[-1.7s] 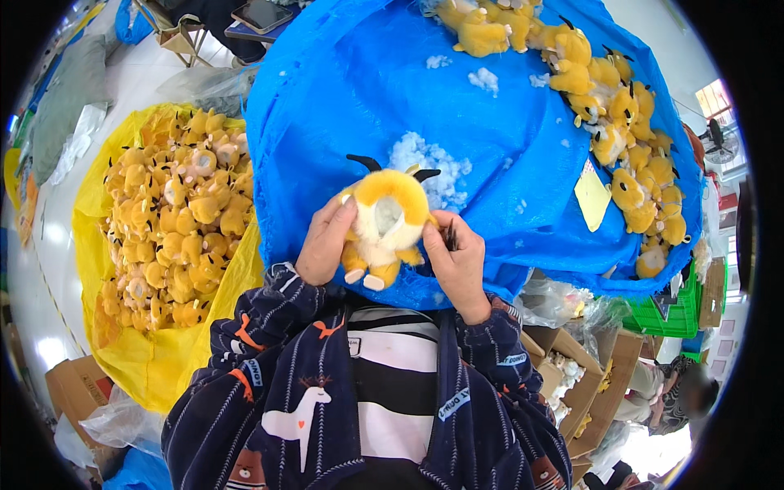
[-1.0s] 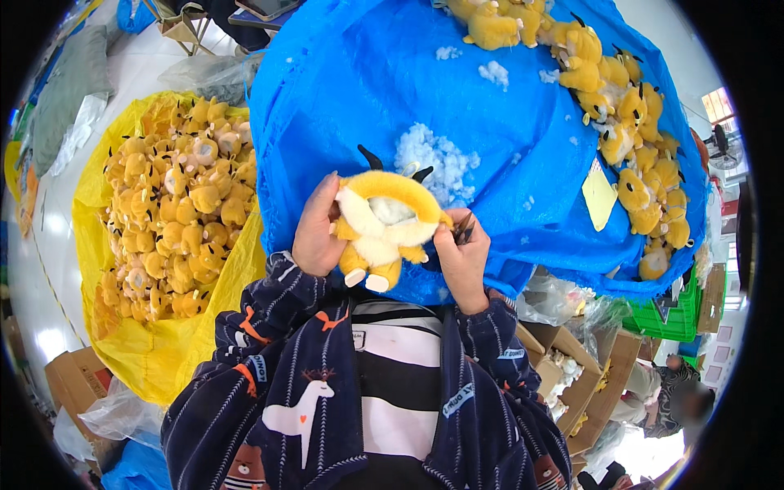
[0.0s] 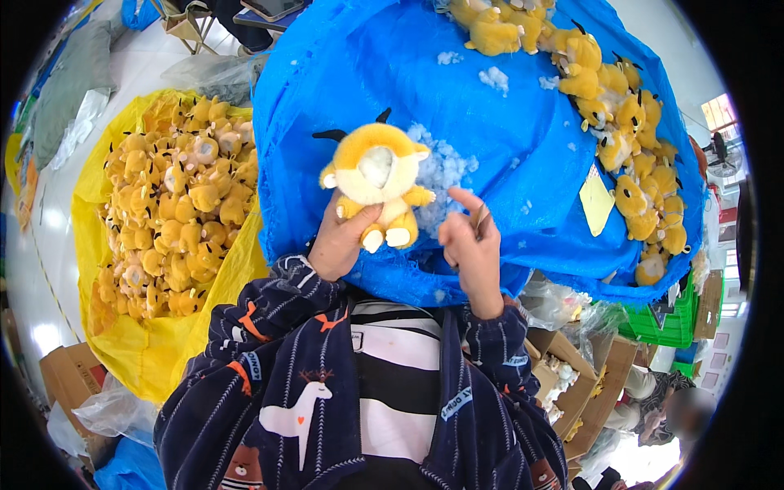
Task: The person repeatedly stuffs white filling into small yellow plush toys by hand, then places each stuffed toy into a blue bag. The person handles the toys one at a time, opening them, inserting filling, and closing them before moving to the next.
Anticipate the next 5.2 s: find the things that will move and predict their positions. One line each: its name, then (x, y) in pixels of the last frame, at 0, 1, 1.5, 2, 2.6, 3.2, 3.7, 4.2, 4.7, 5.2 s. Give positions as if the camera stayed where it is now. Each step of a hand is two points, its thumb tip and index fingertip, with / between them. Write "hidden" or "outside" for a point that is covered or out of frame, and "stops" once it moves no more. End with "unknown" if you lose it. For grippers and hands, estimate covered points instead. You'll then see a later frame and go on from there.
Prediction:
yellow horned plush toy: (377, 184) (373, 180) (368, 172) (368, 175) (377, 183) (376, 182) (378, 184) (385, 184) (373, 183) (169, 178)
small metal thread snips: (480, 220) (397, 259) (441, 246) (456, 245) (434, 257) (452, 249) (428, 236) (446, 238) (418, 265) (435, 250)
left hand: (383, 206)/(379, 178) (383, 205)/(376, 174) (373, 191)/(383, 175) (369, 192)/(384, 183) (376, 200)/(393, 191) (374, 197)/(392, 190) (377, 200)/(394, 193) (390, 205)/(390, 177) (368, 207)/(370, 178) (320, 218)/(364, 180)
right hand: (436, 225)/(435, 202) (386, 245)/(396, 223) (420, 234)/(431, 228) (428, 237)/(441, 221) (415, 245)/(426, 239) (429, 245)/(448, 210) (422, 244)/(434, 216) (418, 235)/(434, 214) (401, 268)/(409, 235) (533, 52)/(534, 57)

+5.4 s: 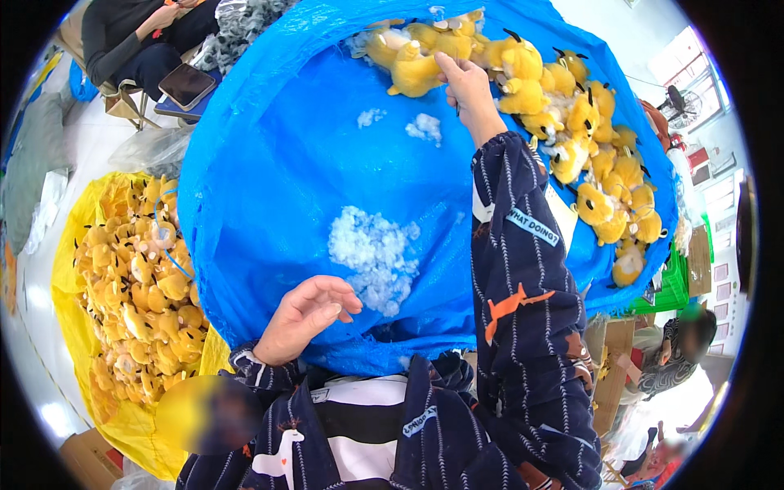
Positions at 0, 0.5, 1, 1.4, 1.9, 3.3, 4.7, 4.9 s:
yellow horned plush toy: (414, 71) (350, 228) (362, 307) (343, 310) (354, 299) (352, 287) (326, 258) (331, 261)
small metal thread snips: (393, 326) (407, 311) (390, 317) (380, 321) (401, 290) hidden (396, 340) (395, 330)
left hand: (335, 307)/(348, 290) (357, 277)/(359, 241) (370, 346)/(367, 294) (346, 309)/(337, 281) (272, 265)/(287, 236) (346, 282)/(340, 253) (334, 276)/(334, 247) (331, 273)/(346, 253)
right hand: (437, 55)/(439, 66) (377, 293)/(394, 281) (369, 305)/(373, 272) (356, 325)/(357, 294) (373, 299)/(380, 266) (365, 292)/(363, 271) (368, 329)/(377, 314) (375, 315)/(380, 315)

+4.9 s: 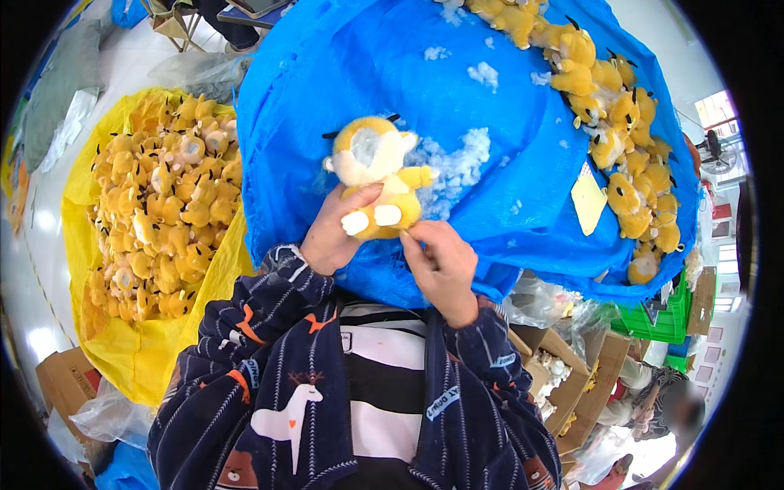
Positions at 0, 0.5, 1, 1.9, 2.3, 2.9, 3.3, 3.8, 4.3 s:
yellow horned plush toy: (376, 175) (382, 181) (374, 177) (371, 174) (391, 214) (395, 238) (400, 247) (395, 225) hidden
small metal thread snips: (429, 255) (413, 226) (420, 253) (441, 248) (441, 234) (445, 226) (460, 221) (462, 219) hidden
left hand: (374, 185)/(391, 173) (372, 185)/(398, 181) (384, 199)/(380, 172) (358, 174)/(366, 155) (387, 212)/(395, 187) (370, 195)/(404, 203) (366, 175)/(395, 193) (378, 248)/(388, 201) (362, 206)/(356, 153)
right hand: (410, 237)/(417, 235) (406, 230)/(422, 199) (408, 238)/(423, 224) (406, 240)/(428, 213) (411, 243)/(421, 214) (411, 223)/(415, 206) (426, 222)/(422, 214) (442, 208)/(446, 192) (591, 149)/(607, 155)

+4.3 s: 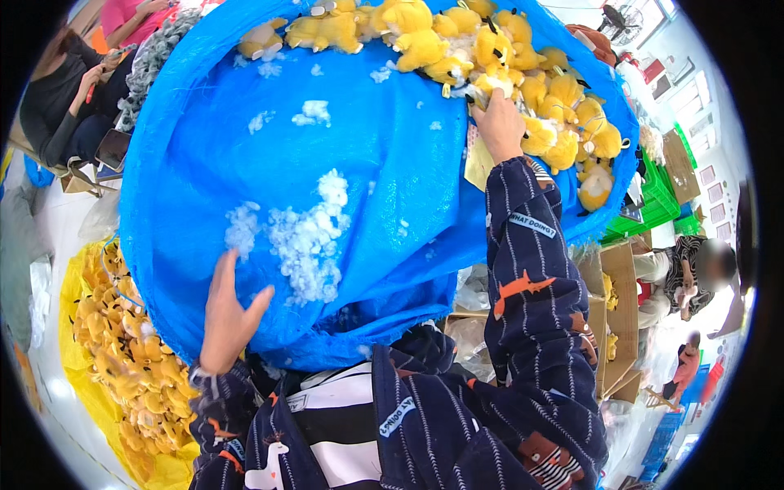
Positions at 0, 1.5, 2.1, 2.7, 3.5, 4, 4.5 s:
yellow horned plush toy: (492, 88) (290, 310) (297, 307) (293, 297) (305, 293) (282, 286) (259, 285)
small metal thread snips: hidden (322, 290) (331, 276) (340, 261) (344, 248) (346, 262) (330, 315)
left hand: (269, 298)/(242, 256) (285, 303)/(274, 278) (284, 316)/(274, 272) (276, 296)/(278, 279) (305, 318)/(298, 282) (292, 313)/(274, 272) (281, 304)/(262, 276)
right hand: (473, 105)/(493, 100) (297, 303)/(297, 273) (305, 289)/(306, 268) (320, 277)/(317, 257) (328, 252)/(317, 251) (328, 276)/(322, 274) (311, 316)/(316, 308)

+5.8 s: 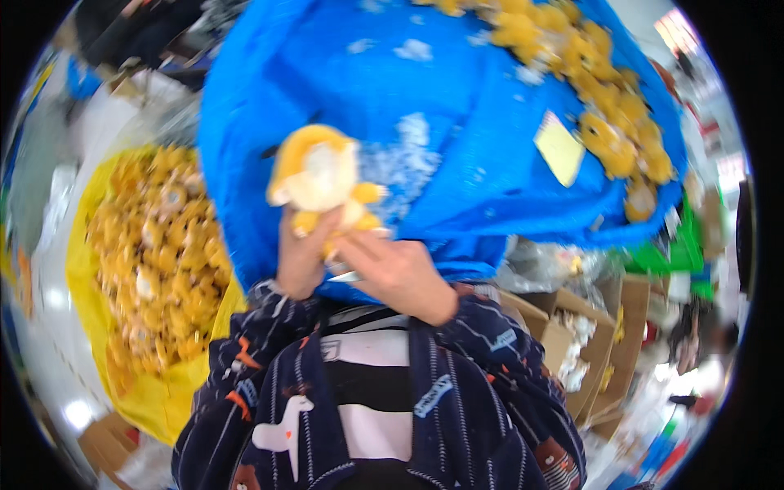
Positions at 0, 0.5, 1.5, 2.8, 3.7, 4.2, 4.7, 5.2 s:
yellow horned plush toy: (323, 190) (302, 196) hidden hidden hidden hidden hidden hidden
yellow horned plush toy: (608, 143) (608, 143) (553, 82) outside (415, 140) (451, 121) (329, 187) (324, 262)
small metal thread snips: (347, 276) hidden hidden hidden (494, 151) (502, 173) (376, 265) (280, 231)
left hand: (340, 214)/(324, 185) (310, 217)/(287, 188) (291, 194)/(301, 190) (264, 161)/(262, 143) (333, 204)/(328, 184) (400, 250)/(401, 227) (338, 202)/(354, 172) (304, 285)/(321, 226)
right hand: (349, 278)/(341, 246) (339, 255)/(348, 259) (582, 91)/(581, 110) outside/(460, 2) (467, 154)/(471, 144) (478, 167)/(484, 159) (367, 250)/(366, 237) (345, 226)/(336, 198)

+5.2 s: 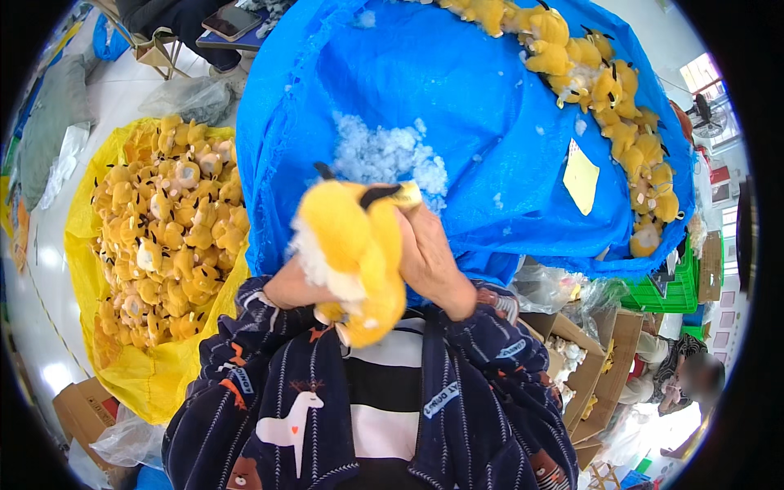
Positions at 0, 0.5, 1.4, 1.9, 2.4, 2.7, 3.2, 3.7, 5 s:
yellow horned plush toy: (352, 257) (203, 226) (189, 242) (182, 241) (287, 192) (362, 213) (427, 248) (399, 221) (380, 217)
small metal thread snips: (311, 219) (220, 167) (206, 178) (269, 159) (331, 146) (401, 166) (473, 223) (445, 222) hidden
clump of white filling: (390, 157) (351, 157) (368, 222) (534, 216) (566, 309) hidden hidden hidden hidden
left hand: (326, 278)/(348, 222) (178, 264)/(224, 198) (180, 287)/(213, 197) (199, 235)/(229, 177) (277, 201)/(315, 166) (367, 211)/(388, 193) (423, 274)/(436, 234) (397, 245)/(393, 200) (375, 215)/(370, 182)
right hand: (379, 224)/(372, 195) (334, 195)/(339, 124) (381, 234)/(372, 221) (537, 235)/(539, 214) (579, 299)/(575, 291) (585, 277)/(586, 277) (452, 227)/(431, 218) (413, 224)/(428, 191) (387, 231)/(404, 202)

